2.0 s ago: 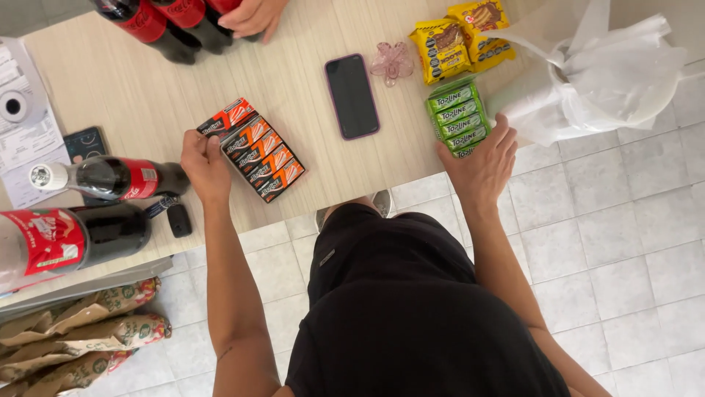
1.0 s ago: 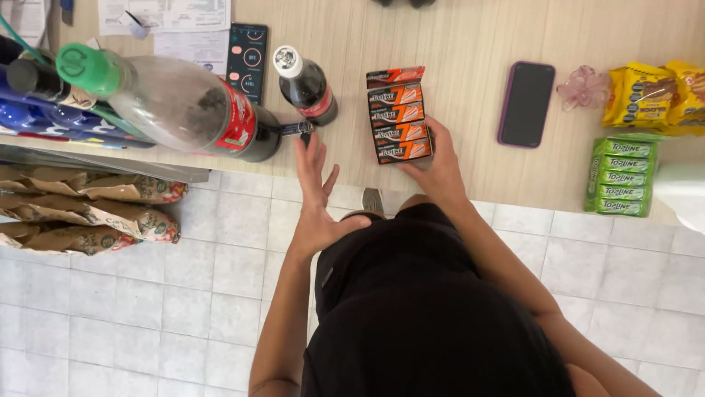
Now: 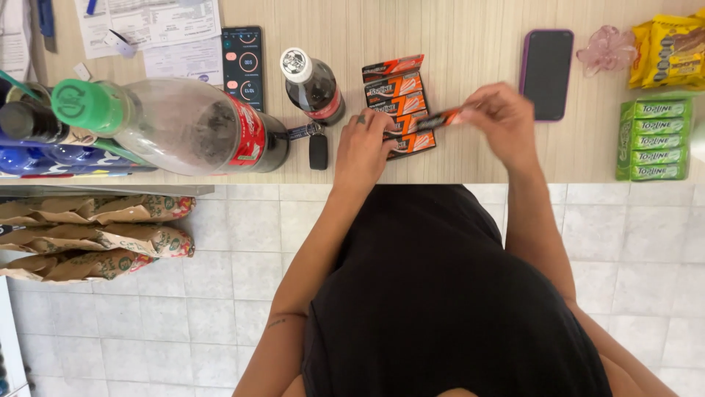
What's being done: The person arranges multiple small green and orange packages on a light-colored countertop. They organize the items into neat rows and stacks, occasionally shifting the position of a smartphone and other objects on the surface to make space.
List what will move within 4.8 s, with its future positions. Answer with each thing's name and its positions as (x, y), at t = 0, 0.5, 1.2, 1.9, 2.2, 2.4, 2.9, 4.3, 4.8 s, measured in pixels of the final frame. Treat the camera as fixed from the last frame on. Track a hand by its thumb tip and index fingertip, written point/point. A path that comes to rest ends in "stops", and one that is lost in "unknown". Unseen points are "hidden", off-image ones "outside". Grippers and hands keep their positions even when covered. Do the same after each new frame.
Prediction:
orange Topline gum pack: (438, 119) (469, 76) (476, 69) stops
orange Topline gum pack: hidden hidden hidden (447, 107) (476, 120) (471, 124) (467, 116) stops
left hand: (394, 145)/(389, 130) (394, 141)/(388, 119) (392, 113)/(393, 106) (410, 126)/(404, 112) (416, 111)/(414, 93) (397, 101)/(394, 87) (402, 108)/(400, 77) (385, 140)/(388, 131) (393, 123)/(396, 113)
right hand: (458, 112)/(467, 100) (483, 77)/(485, 74) (491, 102)/(492, 93) (483, 94)/(489, 94) (493, 116)/(505, 103) (488, 118)/(503, 111) (484, 108)/(502, 108) (457, 119)/(462, 114) (477, 88)/(478, 83)

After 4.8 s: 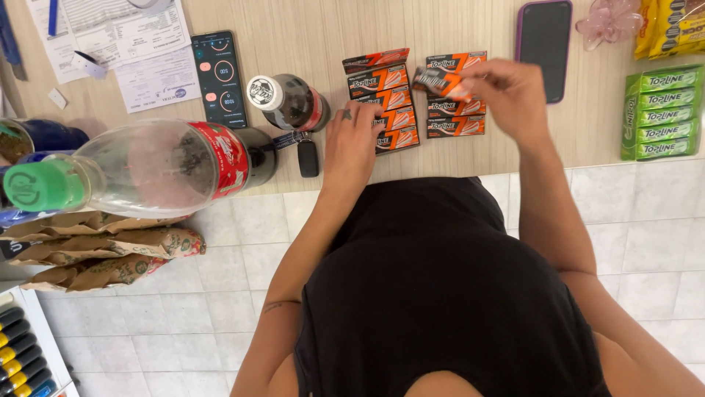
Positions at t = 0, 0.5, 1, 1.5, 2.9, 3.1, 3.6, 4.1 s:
orange Topline gum pack: (443, 84) (454, 62) stops
orange Topline gum pack: hidden hidden (414, 113) (458, 83) stops
left hand: (376, 125)/(378, 115) (381, 138)/(373, 114) (403, 128)/(400, 104) (444, 79)/(452, 76) (370, 102)/(382, 83) (369, 104)/(377, 71) (374, 94)/(376, 73) (437, 131)/(442, 120)
right hand: (461, 80)/(462, 75) (528, 41)/(539, 30) (516, 58)/(572, 42) (524, 99)/(560, 83) (524, 74)/(572, 45) (541, 75)/(593, 46) (533, 89)/(563, 77) (452, 131)/(455, 116)

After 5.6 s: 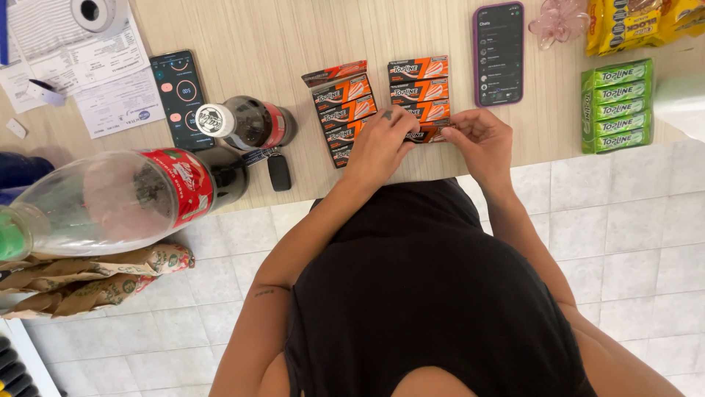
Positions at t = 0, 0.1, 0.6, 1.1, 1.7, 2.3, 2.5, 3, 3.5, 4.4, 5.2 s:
left hand: (411, 146)/(416, 133) (409, 146)/(414, 132) (414, 138)/(412, 132) (343, 125)/(347, 127) (343, 139)/(333, 111) (323, 102)/(329, 99) (319, 98)/(326, 97) (321, 116)/(325, 93) (329, 121)/(340, 101) (352, 138)/(349, 121) (356, 154)/(353, 141)
right hand: (440, 130)/(450, 119) (433, 128)/(449, 116) (490, 107)/(497, 104) (481, 94)/(507, 76) (364, 108)/(358, 101) (359, 101)/(339, 83) (356, 97)/(341, 85) (418, 61)/(413, 58) (425, 66)/(422, 66) (434, 95)/(442, 82) (434, 120)/(441, 105)

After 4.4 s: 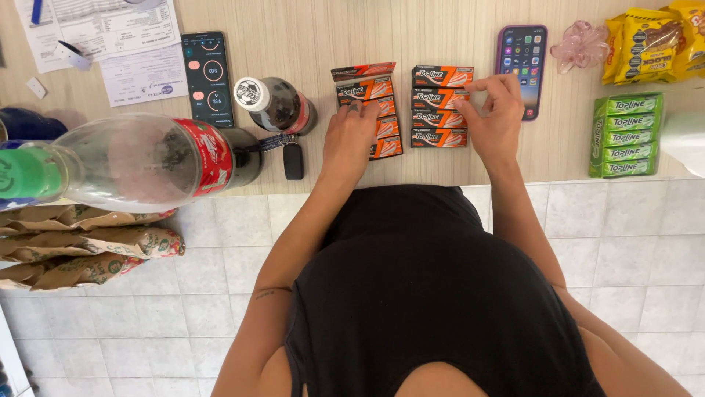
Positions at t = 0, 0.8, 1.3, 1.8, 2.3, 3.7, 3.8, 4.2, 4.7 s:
orange Topline gum pack: hidden hidden hidden (426, 139) (442, 137) stops
left hand: (372, 136)/(371, 118) (374, 152)/(373, 139) (377, 155)/(376, 141) (401, 138)/(403, 120) (371, 154)/(370, 139) (375, 123)/(372, 120) (378, 137)/(373, 123) (375, 140)/(371, 128) (384, 118)/(375, 93)
right hand: (458, 102)/(468, 90) (455, 126)/(463, 112) (455, 118)/(472, 110) (441, 139)/(443, 121) (457, 135)/(474, 127) (473, 67)/(467, 63) (467, 63)/(460, 59) (470, 64)/(468, 59) (465, 96)/(465, 79)

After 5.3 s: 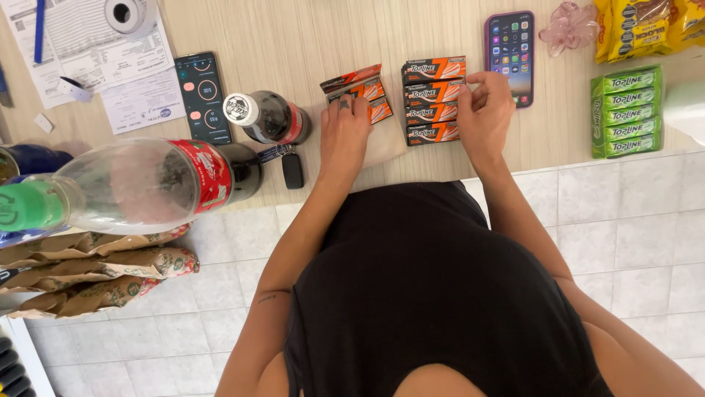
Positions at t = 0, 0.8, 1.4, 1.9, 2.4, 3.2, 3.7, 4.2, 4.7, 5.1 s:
orange Topline gum pack: (434, 74) (434, 74) (434, 74) (434, 74) (434, 74) (429, 78) (431, 76) (366, 141) (368, 148) (368, 148)
orange Topline gum pack: (434, 69) (434, 69) (434, 69) (432, 72) (362, 114) (364, 129) stops
orange Topline gum pack: (366, 112) (418, 109) (361, 117) (359, 111) stops
left hand: (365, 126)/(360, 114) (360, 131)/(355, 117) (375, 160)/(354, 136) (376, 166)/(355, 129) (364, 162)/(346, 156) (371, 163)/(355, 133) (370, 165)/(353, 130) (357, 166)/(347, 163) (360, 164)/(358, 148) (359, 165)/(353, 144)
right hand: (467, 88)/(469, 82) (436, 103)/(434, 88) (384, 105)/(382, 99) (437, 74)/(435, 62) (362, 113)/(364, 116) (437, 80)/(436, 69) (437, 76)/(440, 65) (369, 139)/(372, 141) (423, 102)/(421, 88) (427, 100)/(428, 100)

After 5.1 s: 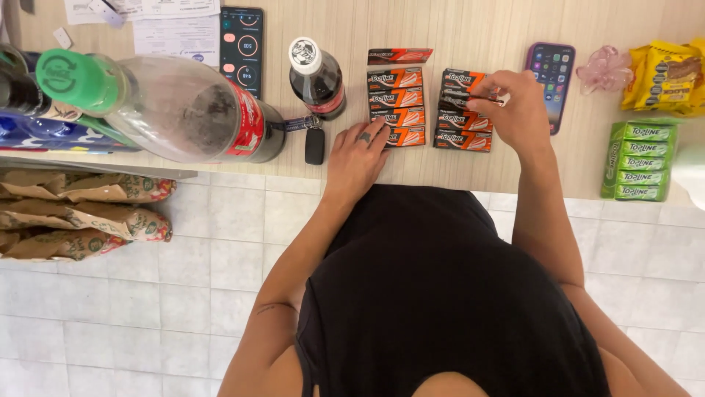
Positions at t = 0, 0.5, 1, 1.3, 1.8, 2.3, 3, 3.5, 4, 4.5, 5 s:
orange Topline gum pack: (470, 81) (470, 81) (470, 81) (470, 81) (470, 81) (470, 81) (470, 81) (470, 81) (470, 81) (469, 79) (394, 76)
orange Topline gum pack: hidden (470, 98) (469, 98) (402, 102) (399, 117) (398, 116) (398, 116) (398, 116) (398, 116) hidden hidden
orange Topline gum pack: (465, 121) (465, 121) (465, 121) (465, 121) (465, 121) (466, 120) (463, 117) (408, 82) (397, 96) stops
orange Topline gum pack: (469, 100) (398, 136) (400, 135) (400, 135) (400, 135) (400, 135) hidden hidden hidden hidden hidden
left hand: (386, 151)/(386, 128) (385, 149)/(384, 132) (373, 144)/(385, 145) (376, 143)/(388, 143) (373, 152)/(389, 145) (383, 151)/(401, 131) (401, 139)/(411, 122) (404, 142)/(412, 129) (402, 138)/(414, 122) (401, 140)/(422, 117) (401, 139)/(423, 116)
right hand: (471, 100)/(472, 99) (401, 137)/(403, 132) (476, 98)/(482, 89) (413, 101)/(415, 95) (402, 111)/(405, 111) (467, 124)/(469, 107) (462, 125)/(465, 111) (408, 87)/(410, 82) (410, 85)/(410, 85) (479, 83)/(484, 72) (397, 77)/(398, 70)

